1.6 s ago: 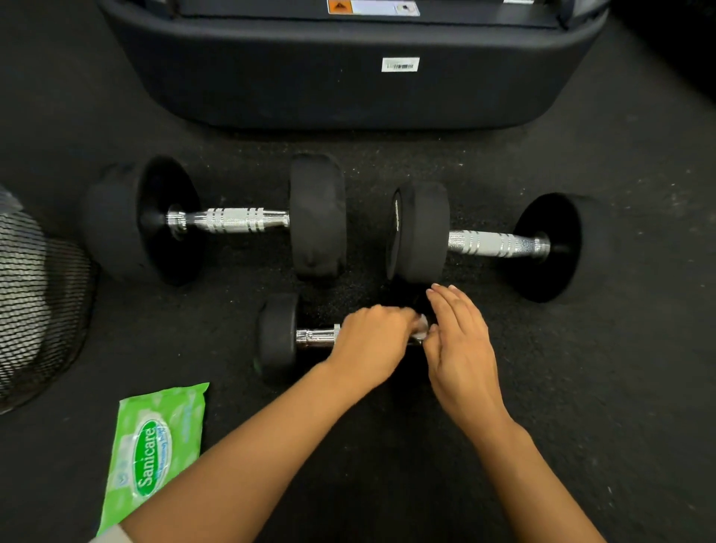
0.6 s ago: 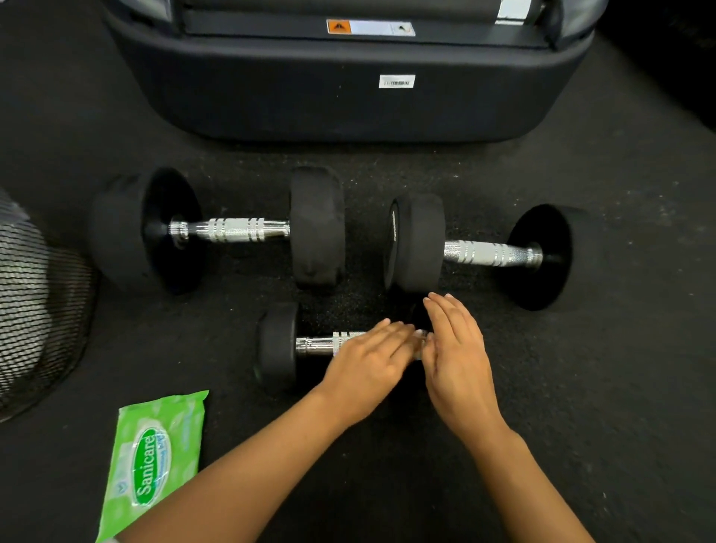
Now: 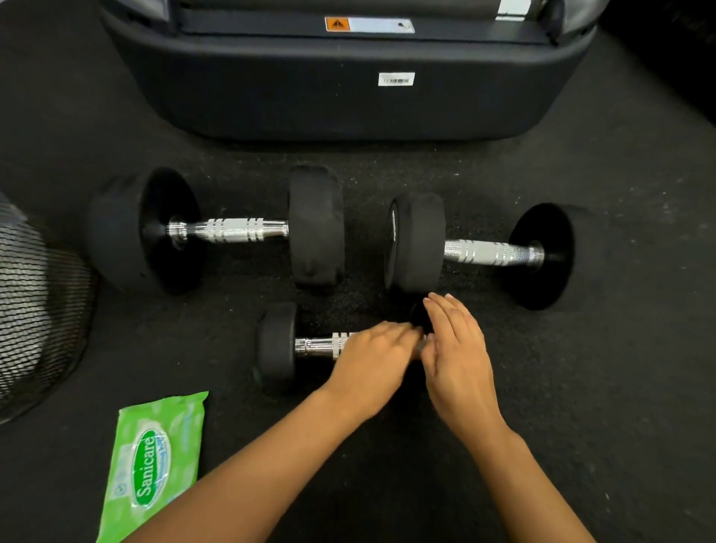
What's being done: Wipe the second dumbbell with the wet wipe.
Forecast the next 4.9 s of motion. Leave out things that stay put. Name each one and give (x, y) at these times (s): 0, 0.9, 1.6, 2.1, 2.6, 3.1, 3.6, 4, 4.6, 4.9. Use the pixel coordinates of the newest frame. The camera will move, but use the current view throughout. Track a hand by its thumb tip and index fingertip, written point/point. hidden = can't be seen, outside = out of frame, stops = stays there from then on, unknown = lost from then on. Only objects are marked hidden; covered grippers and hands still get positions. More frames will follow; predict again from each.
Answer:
white wet wipe: (420, 345) (374, 346) (335, 346) (310, 344) (312, 338) (321, 334) (316, 335) (317, 331) (307, 351) (307, 345)
left hand: (410, 354)/(414, 339) (378, 368)/(384, 305) (311, 389)/(298, 312) (310, 390)/(299, 310) (311, 388)/(300, 308) (315, 383)/(300, 299) (316, 382)/(299, 298) (316, 378)/(299, 295) (315, 383)/(300, 298) (313, 385)/(301, 303)
right hand: (429, 332)/(426, 301) (385, 352)/(379, 347) (351, 359)/(338, 334) (321, 372)/(311, 333) (317, 345)/(310, 336) (318, 326)/(322, 338) (317, 327)/(316, 342) (320, 319)/(319, 335) (318, 367)/(311, 341) (314, 364)/(311, 337)

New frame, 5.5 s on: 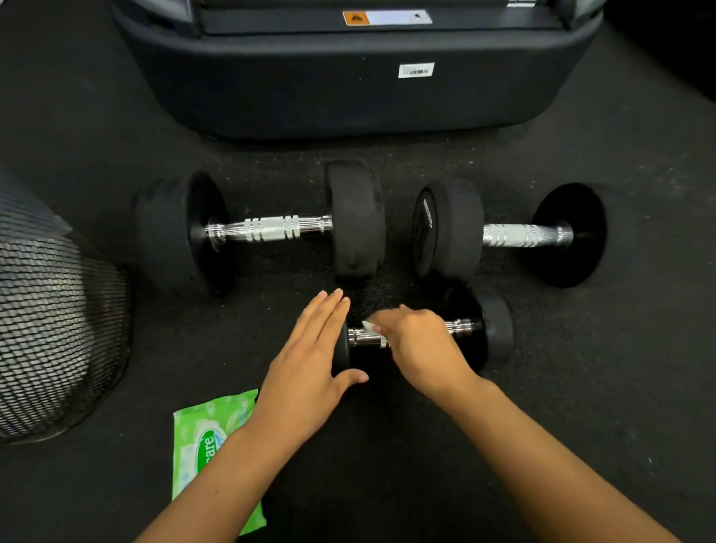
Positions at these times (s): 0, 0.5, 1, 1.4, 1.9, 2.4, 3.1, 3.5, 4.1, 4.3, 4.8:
white wet wipe: (371, 328) (377, 325) (372, 339) (379, 329) (405, 329) (387, 326) (407, 329) (421, 331) (453, 330) (450, 317) (460, 328)
left hand: (369, 369)/(351, 289) (369, 367)/(352, 285) (370, 372)/(352, 290) (369, 370)/(351, 288) (371, 371)/(351, 288) (369, 373)/(350, 290) (406, 362)/(389, 291) (398, 366)/(416, 330) (446, 329)/(446, 327) (454, 307)/(443, 316) (455, 326)/(457, 328)
right hand: (374, 324)/(379, 338) (381, 322)/(375, 332) (388, 347)/(370, 332) (390, 330)/(372, 319) (413, 324)/(402, 324) (399, 334)/(385, 318) (420, 341)/(401, 325) (454, 332)/(443, 304) (467, 323)/(477, 282) (467, 318)/(477, 281) (476, 312)/(477, 279)

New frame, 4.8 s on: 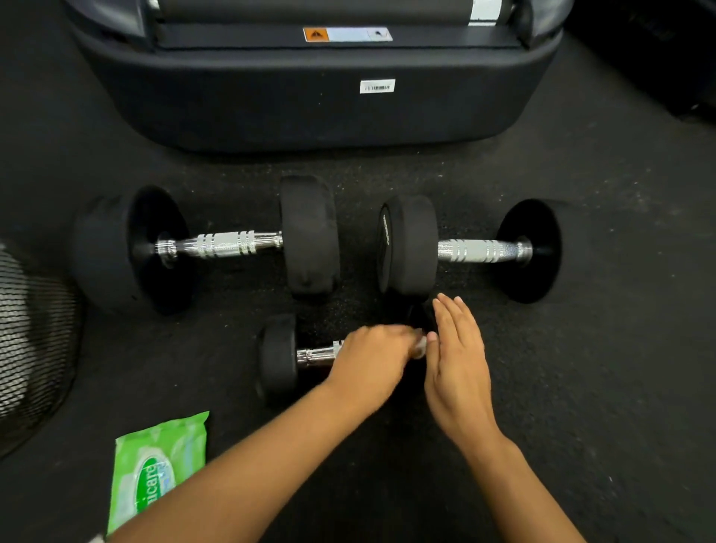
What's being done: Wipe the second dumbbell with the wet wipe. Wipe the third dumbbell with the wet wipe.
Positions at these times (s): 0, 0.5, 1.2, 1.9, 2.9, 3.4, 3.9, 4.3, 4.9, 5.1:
white wet wipe: (418, 346) (417, 339) (418, 338) (411, 357) (409, 351) (414, 342) (481, 216) (457, 241) (444, 243) (442, 249)
left hand: (412, 344)/(416, 345) (412, 330)/(408, 335) (420, 328)/(405, 336) (397, 358)/(408, 341) (397, 366)/(407, 343) (416, 341)/(421, 315) (502, 226)/(511, 165) (458, 264)/(439, 202) (455, 254)/(438, 201) (457, 254)/(438, 203)
right hand: (431, 330)/(434, 295) (429, 328)/(433, 295) (430, 328)/(432, 295) (431, 328)/(432, 296) (431, 330)/(431, 295) (433, 317)/(431, 276) (484, 225)/(482, 220) (476, 281)/(462, 251) (447, 234)/(444, 236) (444, 241)/(437, 243)

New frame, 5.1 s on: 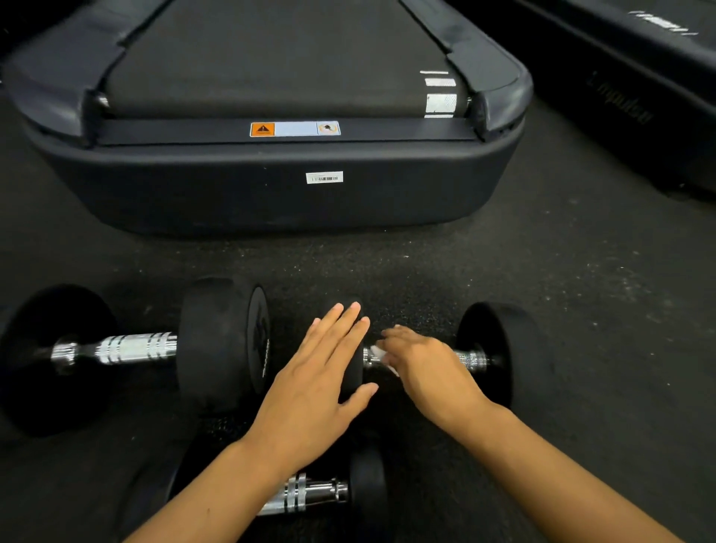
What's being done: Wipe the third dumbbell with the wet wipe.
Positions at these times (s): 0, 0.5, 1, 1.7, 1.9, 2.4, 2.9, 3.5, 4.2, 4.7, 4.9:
white wet wipe: (383, 357) (381, 353) (379, 349) (374, 350) (371, 356) (368, 363) (384, 356) (382, 354) (375, 343) (371, 351) (374, 350)
right hand: (384, 349)/(379, 348) (378, 344)/(372, 346) (381, 334)/(367, 337) (379, 350)/(371, 346) (379, 361)/(368, 347) (383, 374)/(370, 357) (405, 368)/(388, 347) (397, 361)/(376, 344) (381, 340)/(385, 347) (381, 358)/(369, 339) (386, 362)/(372, 337)

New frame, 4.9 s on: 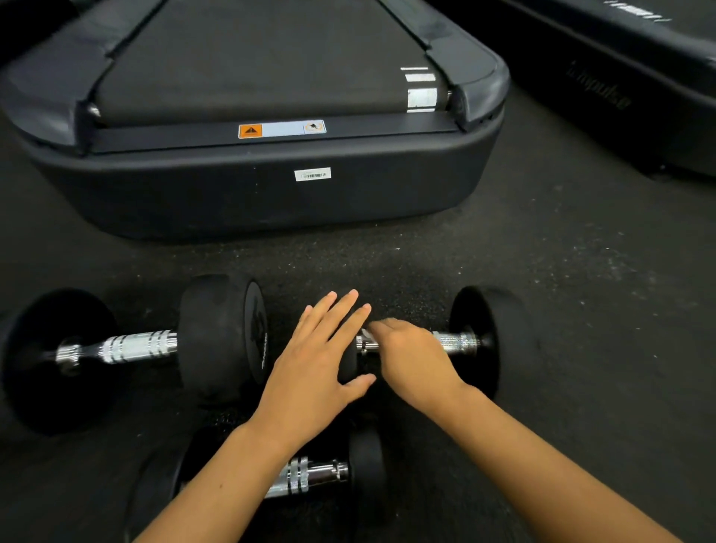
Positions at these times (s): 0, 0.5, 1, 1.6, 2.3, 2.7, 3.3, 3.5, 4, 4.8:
white wet wipe: (368, 337) (372, 332) (370, 341) (362, 342) (381, 347) (382, 333) (376, 342) (366, 351) (369, 342) (432, 340)
left hand: (375, 374)/(369, 300) (376, 377)/(373, 299) (376, 376)/(371, 299) (375, 374)/(371, 299) (376, 373)/(369, 300) (376, 375)/(371, 301) (375, 376)/(380, 313) (375, 379)/(377, 315) (372, 379)/(376, 314) (440, 361)/(433, 306)
right hand: (380, 348)/(366, 324) (384, 334)/(375, 323) (384, 352)/(365, 333) (378, 365)/(361, 339) (407, 358)/(382, 338) (396, 323)/(382, 325) (381, 333)/(374, 335) (390, 364)/(371, 346) (390, 359)/(371, 341) (440, 341)/(442, 320)

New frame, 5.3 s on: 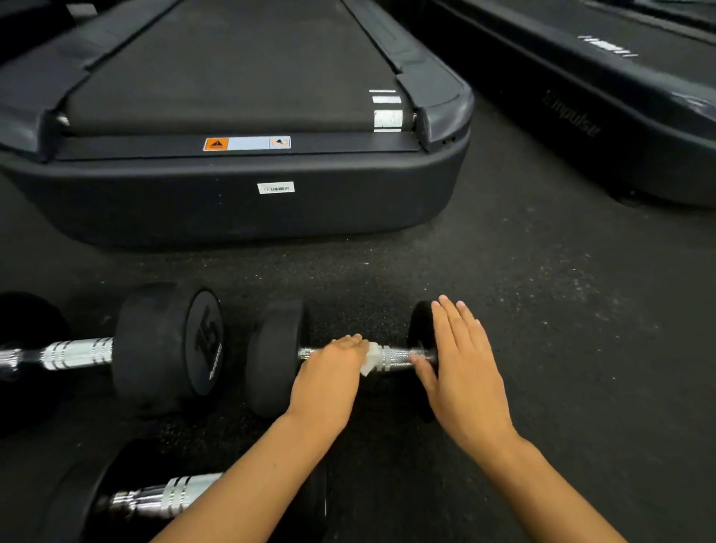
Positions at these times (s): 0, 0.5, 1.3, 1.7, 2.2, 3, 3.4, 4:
white wet wipe: (370, 358) (386, 356) (388, 361) (375, 348) (386, 346) (372, 363) (372, 339) (389, 344)
left hand: (354, 357)/(367, 326) (369, 356)/(393, 345) (377, 354)/(394, 339) (362, 349)/(376, 336) (374, 344)/(376, 345) (357, 384)/(365, 366) (364, 346)/(367, 340) (386, 341)/(382, 343)

